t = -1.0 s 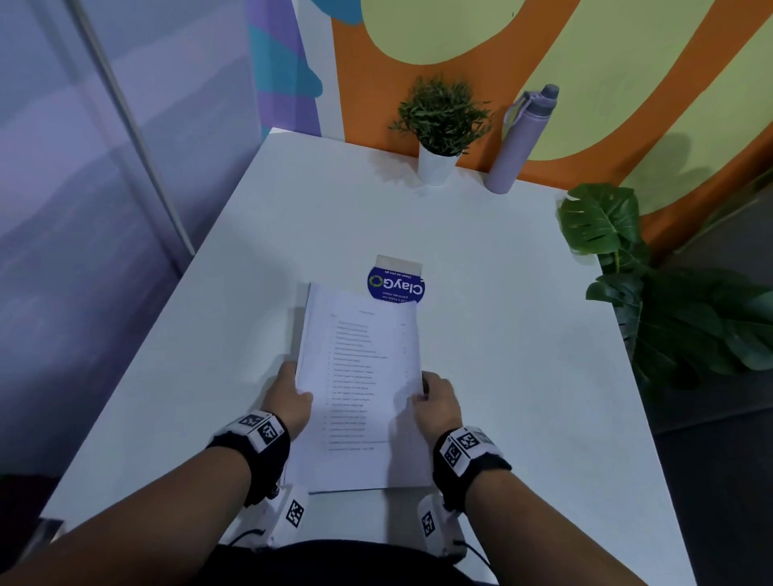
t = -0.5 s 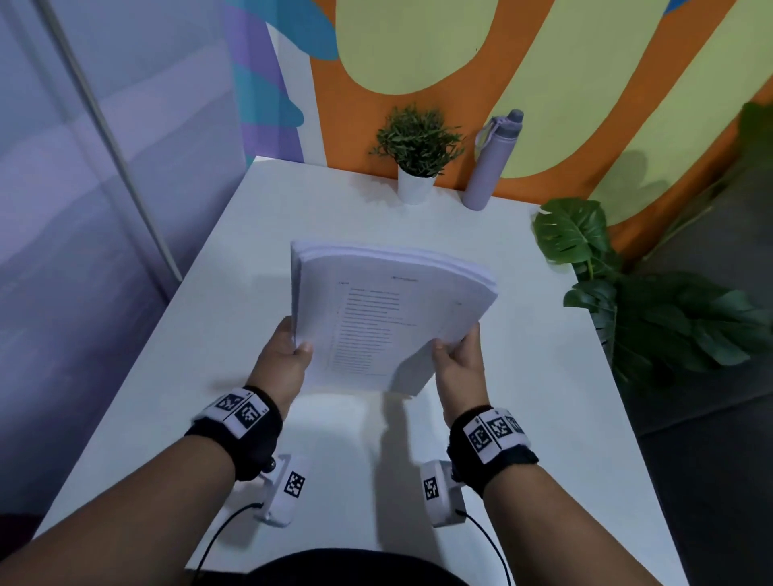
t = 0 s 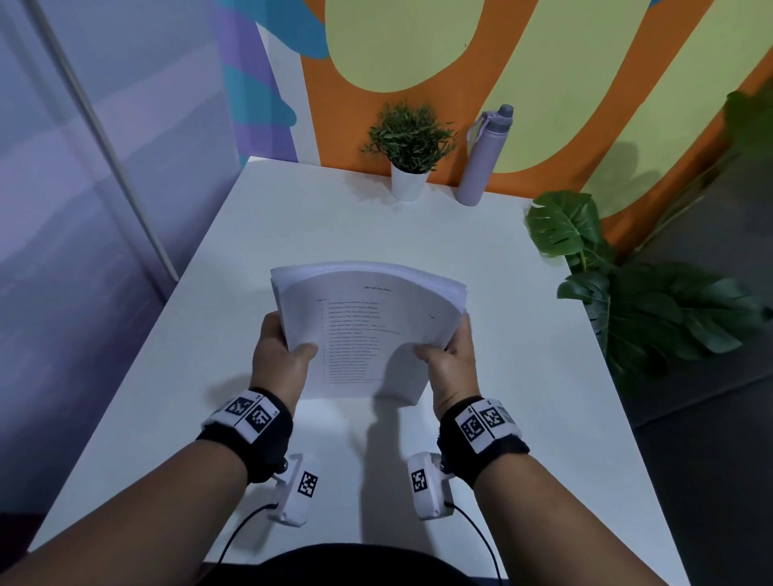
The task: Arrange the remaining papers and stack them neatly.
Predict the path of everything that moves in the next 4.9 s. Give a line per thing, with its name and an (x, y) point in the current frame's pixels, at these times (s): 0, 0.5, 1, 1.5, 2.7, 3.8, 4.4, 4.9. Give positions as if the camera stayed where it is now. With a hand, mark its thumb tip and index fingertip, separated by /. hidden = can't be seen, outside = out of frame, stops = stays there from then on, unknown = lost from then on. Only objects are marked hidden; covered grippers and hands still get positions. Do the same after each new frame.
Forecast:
stack of printed white papers: (366, 335) (371, 338) (366, 340) (360, 336) (374, 340) (375, 289) (363, 279) (349, 281)
left hand: (316, 348)/(310, 317) (324, 325)/(312, 302) (326, 321)/(323, 300) (318, 316)/(318, 297) (341, 346)/(326, 320) (330, 330)/(331, 317) (309, 324)/(305, 309) (317, 342)/(316, 344)
right hand: (418, 354)/(428, 312) (441, 333)/(450, 277) (334, 313)/(310, 250) (394, 306)/(381, 253) (413, 331)/(420, 301) (417, 338)/(415, 344) (415, 335)/(407, 326) (402, 328)/(398, 325)

